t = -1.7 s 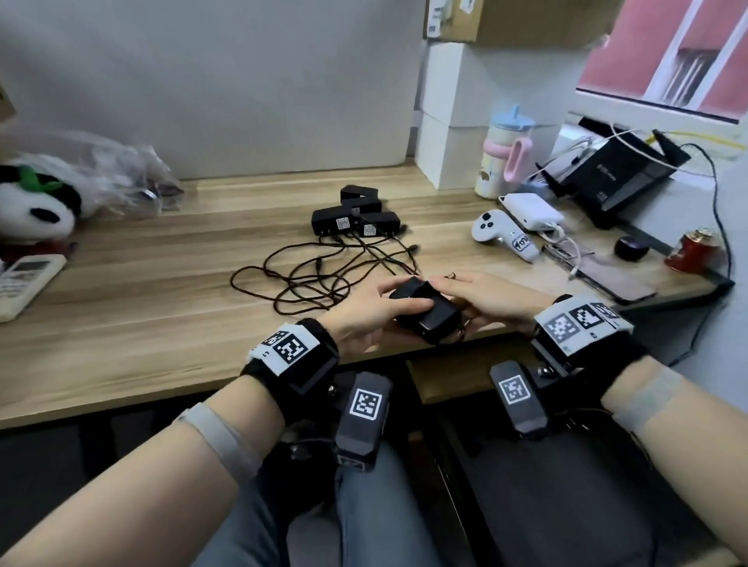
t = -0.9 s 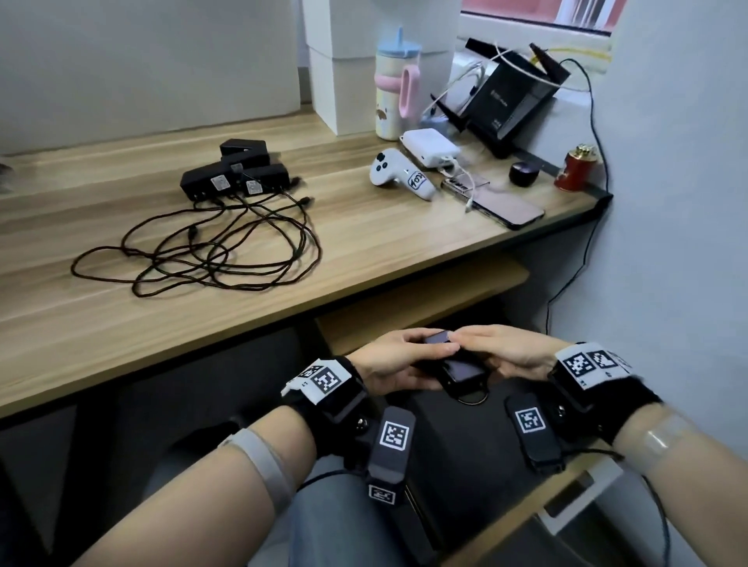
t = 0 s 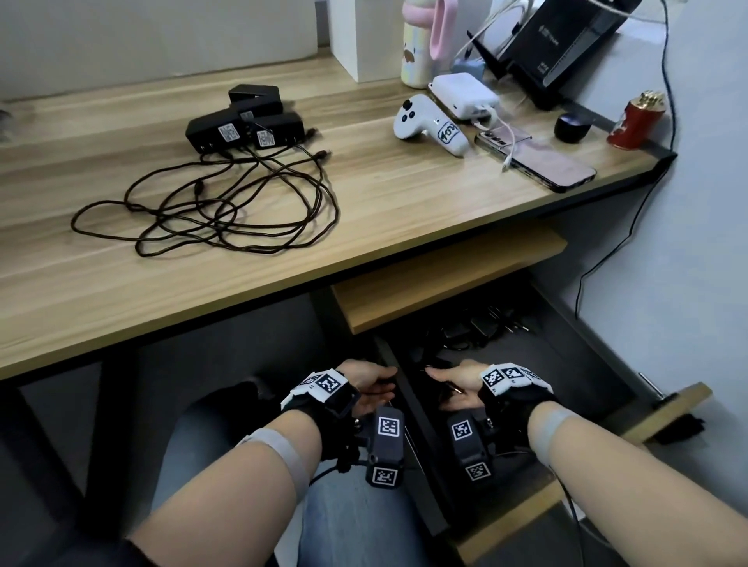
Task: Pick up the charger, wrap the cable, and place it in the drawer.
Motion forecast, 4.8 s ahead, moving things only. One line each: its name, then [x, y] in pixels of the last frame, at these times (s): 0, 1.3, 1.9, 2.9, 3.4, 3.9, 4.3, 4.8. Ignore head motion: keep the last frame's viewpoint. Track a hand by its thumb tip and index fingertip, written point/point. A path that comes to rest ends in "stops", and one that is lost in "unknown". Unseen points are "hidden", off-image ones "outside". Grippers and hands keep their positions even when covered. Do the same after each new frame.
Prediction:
black charger with cable: [216, 131] [216, 131] [207, 128] outside outside outside [32, 52] outside
left hand: [398, 372]/[392, 380] [162, 99]/[167, 104] [137, 108]/[136, 109] outside outside outside [14, 37]/[39, 49] outside
right hand: [423, 378]/[433, 387] [251, 99]/[260, 126] [221, 137]/[224, 110] [229, 76]/[233, 93] outside outside [244, 63]/[234, 42] outside

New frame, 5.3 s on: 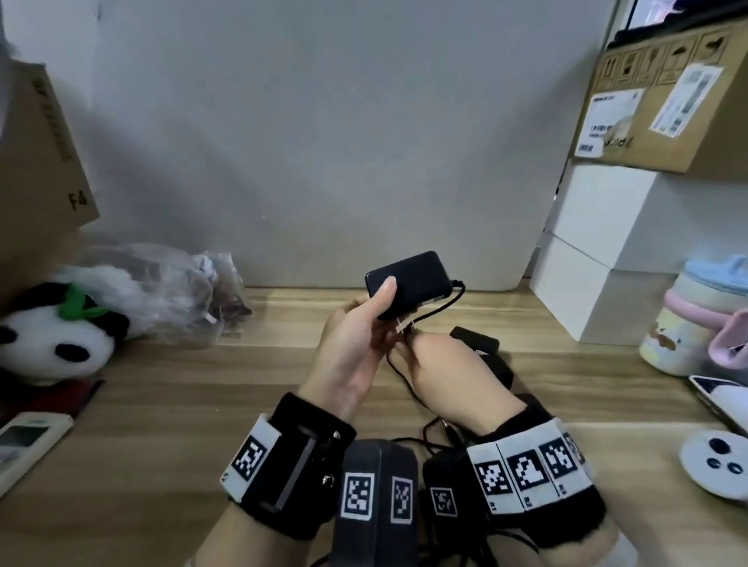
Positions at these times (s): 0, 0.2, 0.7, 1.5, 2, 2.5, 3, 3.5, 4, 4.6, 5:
black charger with cable: [409, 283] [408, 284] [415, 298] [446, 304] [392, 277] [440, 336] [398, 271] [402, 297] [439, 308] [418, 268] [400, 261]
left hand: [392, 281]/[397, 290] [396, 281]/[386, 291] [405, 287]/[395, 296] [415, 294]/[430, 303] [382, 286]/[367, 282] [425, 324]/[427, 306] [378, 276]/[382, 270] [383, 290]/[383, 270] [421, 304]/[432, 301] [397, 284]/[399, 271] [386, 274]/[387, 254]
right hand: [395, 341]/[394, 346] [385, 350]/[386, 363] [405, 363]/[424, 392] [453, 288]/[450, 303] [399, 340]/[401, 362] [459, 262]/[458, 285] [394, 333]/[377, 345] [450, 274]/[442, 298] [452, 272]/[448, 288] [419, 326]/[408, 330] [408, 329]/[377, 334]

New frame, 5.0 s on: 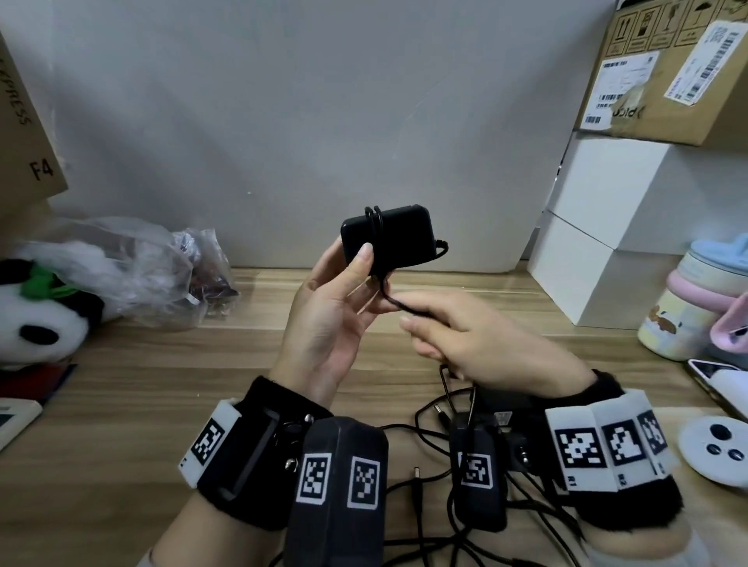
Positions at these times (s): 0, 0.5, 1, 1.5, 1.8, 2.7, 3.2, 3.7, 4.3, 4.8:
black charger with cable: [388, 238] [432, 296] [412, 250] [384, 249] [383, 258] [437, 306] [445, 307] [424, 299] [404, 285] [406, 287]
left hand: [373, 254]/[376, 233] [403, 286]/[419, 277] [386, 267]/[387, 257] [368, 260]/[361, 243] [368, 267]/[363, 246] [426, 331]/[431, 282] [435, 326]/[445, 278] [416, 286]/[433, 260] [407, 294]/[393, 254] [407, 289]/[394, 254]
right hand: [397, 314]/[364, 319] [473, 233]/[463, 265] [422, 287]/[430, 316] [396, 317]/[367, 322] [428, 282]/[414, 305] [515, 204]/[480, 199] [465, 228]/[459, 236] [456, 231]/[439, 240] [438, 269]/[428, 265] [440, 270]/[431, 270]

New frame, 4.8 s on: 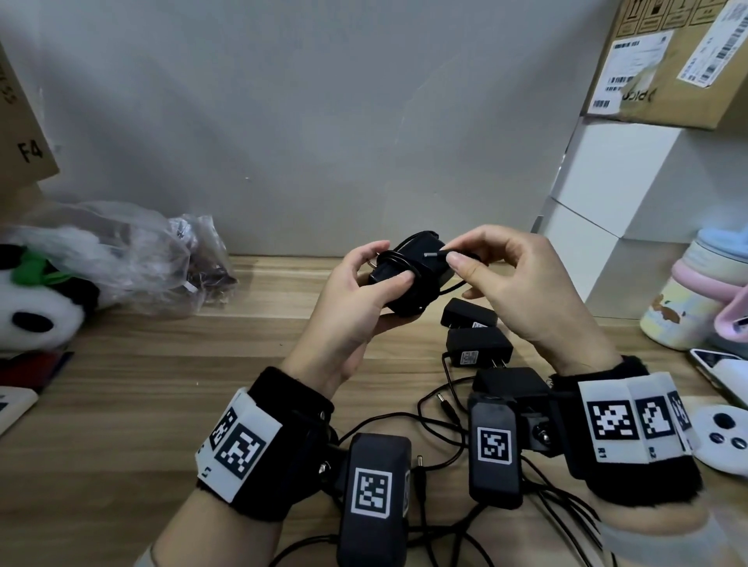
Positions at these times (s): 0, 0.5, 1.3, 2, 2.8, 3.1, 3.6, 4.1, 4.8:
black charger with cable: [411, 274] [410, 280] [401, 278] [393, 281] [402, 313] [405, 304] [408, 301] [406, 300] [418, 324]
left hand: [412, 275]/[399, 240] [409, 281]/[403, 239] [398, 273]/[382, 248] [388, 283]/[385, 250] [393, 303]/[409, 288] [398, 301]/[409, 276] [404, 295]/[408, 273] [397, 298]/[407, 273] [412, 321]/[401, 304]
right hand: [446, 256]/[438, 256] [439, 270]/[436, 273] [420, 270]/[425, 270] [407, 278]/[407, 280] [411, 298]/[402, 296] [410, 289]/[405, 292] [415, 292]/[414, 294] [408, 288]/[404, 287] [400, 292]/[411, 291]

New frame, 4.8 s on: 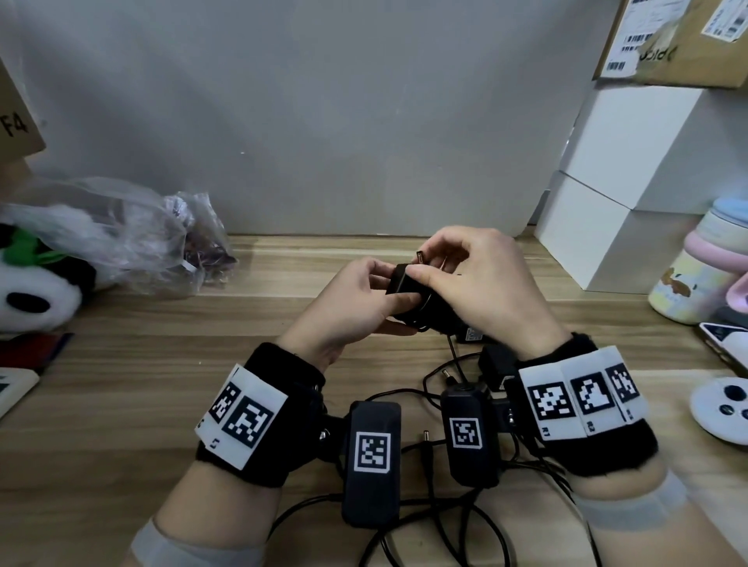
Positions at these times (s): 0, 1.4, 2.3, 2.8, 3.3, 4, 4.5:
black charger with cable: [423, 298] outside outside outside hidden hidden hidden
left hand: [418, 295]/[406, 279] outside outside outside outside [553, 402]/[577, 426] [420, 336]/[424, 341]
right hand: [405, 265]/[416, 263] outside outside outside outside [672, 412]/[657, 438] [525, 393]/[517, 342]

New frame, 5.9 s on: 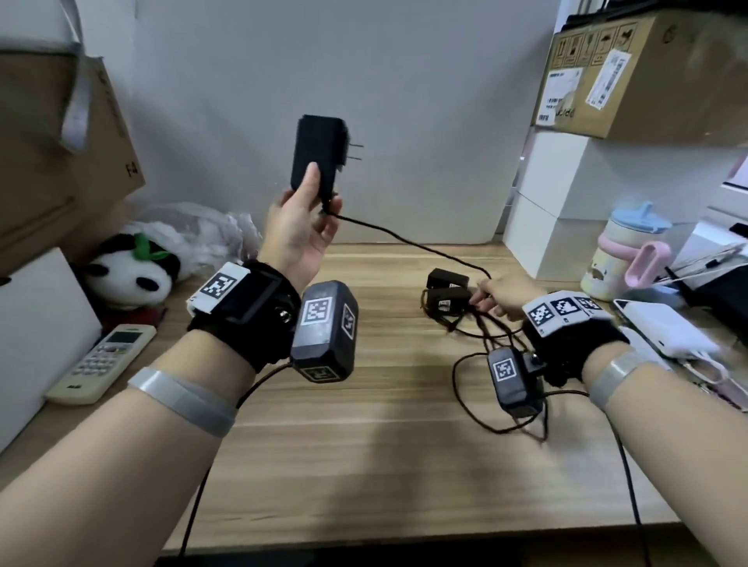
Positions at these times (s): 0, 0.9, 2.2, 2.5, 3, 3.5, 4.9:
black charger with cable: [319, 155] [389, 204] [282, 209] [316, 185] [311, 202] [375, 217] [392, 261]
left hand: [318, 167]/[320, 179] [414, 208]/[416, 196] [305, 198]/[295, 198] [340, 175]/[337, 176] [334, 191]/[326, 190] [392, 215]/[384, 213] [388, 253]/[385, 246]
right hand: [475, 281]/[473, 306] [435, 144]/[409, 167] [552, 288]/[548, 279] [416, 279]/[425, 260] [475, 192]/[464, 197] [432, 202]/[418, 212] [408, 235]/[424, 253]

